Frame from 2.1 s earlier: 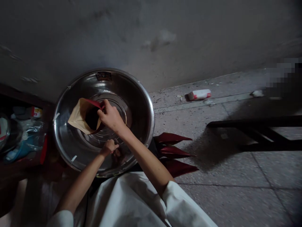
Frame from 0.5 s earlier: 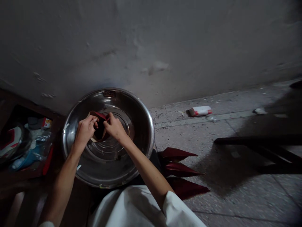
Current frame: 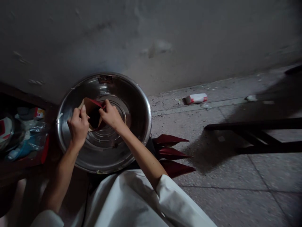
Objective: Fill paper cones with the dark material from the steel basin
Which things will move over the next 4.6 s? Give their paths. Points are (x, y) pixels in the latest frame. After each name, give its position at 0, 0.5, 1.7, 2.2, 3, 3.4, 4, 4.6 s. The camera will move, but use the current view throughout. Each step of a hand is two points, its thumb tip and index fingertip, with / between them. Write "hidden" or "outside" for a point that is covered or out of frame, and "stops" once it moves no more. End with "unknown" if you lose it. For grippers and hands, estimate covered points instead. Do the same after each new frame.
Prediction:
left hand: (85, 112)/(85, 118) (112, 145)/(116, 141) (118, 143)/(119, 143) (122, 141)/(120, 143) (81, 123)/(85, 127) (89, 111)/(93, 113) (90, 114)/(90, 115) (112, 142)/(112, 142)

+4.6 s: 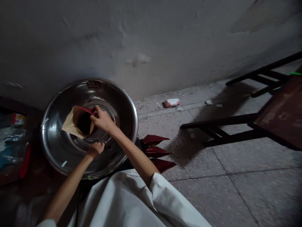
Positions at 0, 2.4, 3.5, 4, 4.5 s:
open red and tan paper pouch: (80, 122) (80, 121) (87, 117) stops
left hand: (102, 146)/(103, 146) (107, 148)/(109, 148) (80, 108)/(79, 117) (79, 108)/(81, 116) (80, 109)/(82, 117)

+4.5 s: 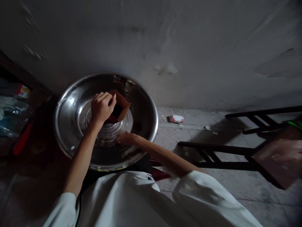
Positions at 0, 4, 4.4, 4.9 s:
open red and tan paper pouch: (118, 107) hidden (117, 109) (112, 108)
left hand: (116, 95)/(112, 104) (113, 105)/(116, 108) (117, 103)/(117, 107) (132, 139)/(132, 141)

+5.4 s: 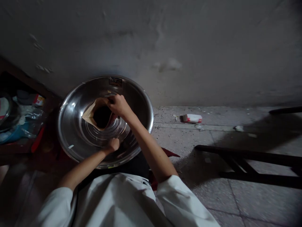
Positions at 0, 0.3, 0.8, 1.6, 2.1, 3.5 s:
left hand: (120, 143)/(119, 146) (118, 144)/(119, 147) (106, 130)/(107, 134) (99, 106)/(100, 111) (118, 137)/(112, 142) (114, 141)/(117, 142)

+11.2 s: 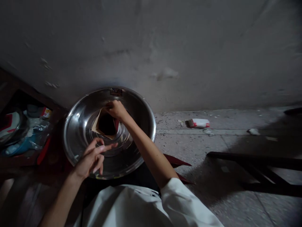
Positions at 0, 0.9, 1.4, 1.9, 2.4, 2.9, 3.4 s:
left hand: (104, 144)/(103, 143) (102, 122)/(107, 115) (116, 155)/(120, 151) (120, 154)/(120, 152) (113, 146)/(114, 150) (105, 119)/(104, 114) (106, 118)/(107, 116)

